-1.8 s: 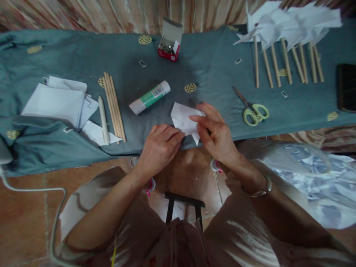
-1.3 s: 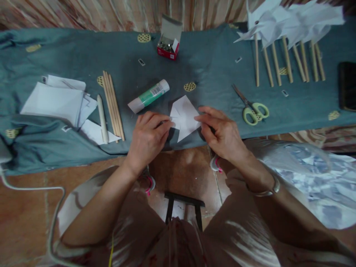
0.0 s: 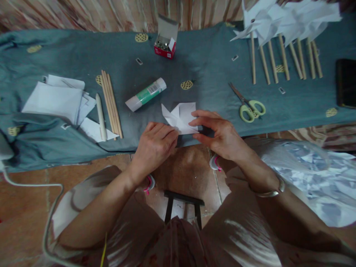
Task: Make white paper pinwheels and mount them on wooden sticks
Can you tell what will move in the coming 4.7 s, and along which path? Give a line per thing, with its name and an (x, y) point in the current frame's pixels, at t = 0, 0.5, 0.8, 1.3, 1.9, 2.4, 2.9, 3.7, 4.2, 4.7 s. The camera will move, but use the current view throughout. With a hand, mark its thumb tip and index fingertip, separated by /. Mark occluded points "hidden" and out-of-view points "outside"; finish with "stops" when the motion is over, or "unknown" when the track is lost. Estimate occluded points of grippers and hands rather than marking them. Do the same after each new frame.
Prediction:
left hand: (177, 136)/(178, 136) (176, 141)/(180, 139) (178, 141)/(183, 135) (181, 142)/(184, 138) (180, 142)/(185, 138) (181, 142)/(184, 138) (180, 142)/(184, 138) (181, 141)/(185, 136) stops
right hand: (195, 134)/(188, 127) (191, 135)/(188, 135) (188, 130)/(186, 132) (187, 128)/(184, 131) (185, 129)/(186, 129) (185, 129)/(185, 128) (185, 129)/(181, 130) (195, 129)/(182, 126) (188, 132)/(178, 127) (202, 126)/(191, 110)

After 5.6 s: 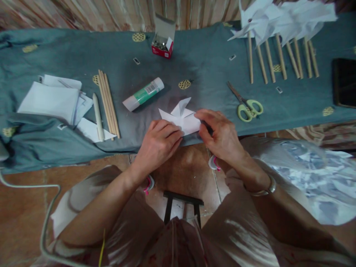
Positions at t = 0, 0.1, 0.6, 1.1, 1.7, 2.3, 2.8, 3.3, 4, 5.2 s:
right hand: (203, 126)/(192, 118) (201, 130)/(191, 120) (196, 136)/(191, 130) (191, 131)/(190, 130) (189, 126)/(187, 130) (187, 125)/(184, 128) (185, 125)/(182, 127) (184, 125)/(183, 128) (187, 129)/(183, 129) (186, 130)/(178, 126)

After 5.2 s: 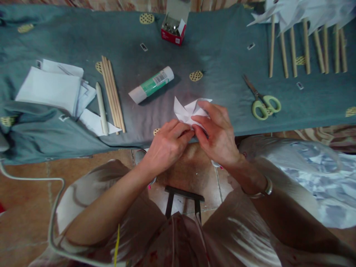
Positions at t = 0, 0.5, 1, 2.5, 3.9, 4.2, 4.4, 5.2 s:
white paper pinwheel: (191, 115) (190, 115) (187, 116) (185, 114) (197, 120) stops
left hand: (193, 137)/(193, 136) (191, 137)/(193, 136) (178, 128)/(181, 124) (190, 121)/(187, 109) (199, 125)/(191, 107) (201, 125)/(192, 108) stops
right hand: (196, 126)/(187, 122) (198, 131)/(189, 124) (196, 130)/(187, 124) (197, 132)/(183, 119) (198, 123)/(204, 98) (196, 123)/(203, 100) (196, 122)/(201, 102) (197, 123)/(202, 107)

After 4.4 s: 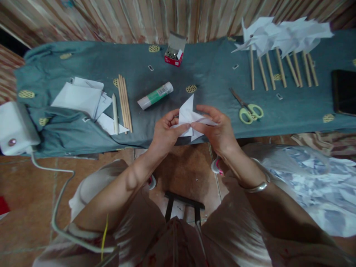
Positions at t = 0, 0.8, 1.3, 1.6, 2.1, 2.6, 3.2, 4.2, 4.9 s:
white paper pinwheel: (191, 122) (191, 122) (190, 119) (191, 119) (192, 119) (188, 109) (180, 104) (158, 100) (157, 102)
red box of thumbtacks: (174, 56) (174, 56) (174, 56) (174, 56) (174, 56) (174, 56) (174, 56) (167, 56) (165, 57)
left hand: (193, 125)/(187, 113) (193, 126)/(188, 112) (191, 122)/(186, 110) (193, 123)/(187, 110) (194, 123)/(189, 111) (188, 112)/(185, 107) (182, 106)/(179, 104) (159, 100)/(160, 98) (159, 102)/(159, 103)
right hand: (188, 122)/(194, 109) (189, 123)/(195, 112) (194, 118)/(198, 107) (191, 121)/(196, 109) (190, 120)/(197, 110) (203, 104)/(201, 100) (199, 90)/(197, 94) (171, 53)/(171, 59) (167, 52)/(169, 58)

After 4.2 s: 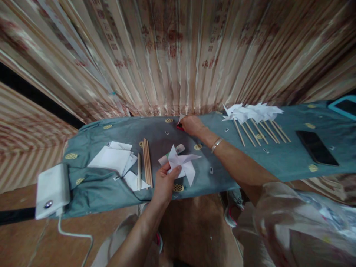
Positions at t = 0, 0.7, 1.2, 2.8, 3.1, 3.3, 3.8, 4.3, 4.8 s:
white paper pinwheel: (181, 163) (181, 166) (185, 165) (207, 168) (207, 165) (206, 164) (207, 165) (211, 164) (216, 168)
metal thumbtack: hidden hidden hidden hidden hidden hidden hidden (228, 163) (218, 174)
left hand: (184, 166)/(181, 160) (184, 168)/(181, 164) (187, 167)/(184, 164) (210, 170)/(205, 165) (209, 168)/(204, 163) (208, 167)/(203, 162) (210, 169)/(203, 161) (212, 167)/(207, 162) (221, 173)/(216, 166)
right hand: (184, 125)/(183, 126) (181, 124)/(181, 125) (183, 124)/(181, 125) (206, 157)/(201, 156) unknown

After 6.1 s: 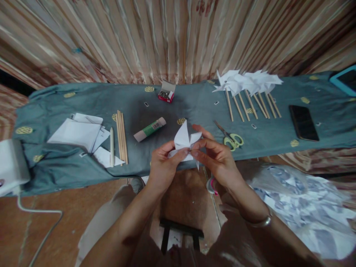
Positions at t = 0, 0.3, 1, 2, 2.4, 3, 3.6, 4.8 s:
right hand: (192, 152)/(193, 153) (190, 150)/(190, 152) (191, 150)/(193, 148) (194, 150)/(198, 131) (194, 150)/(198, 131) (194, 149)/(197, 132) stops

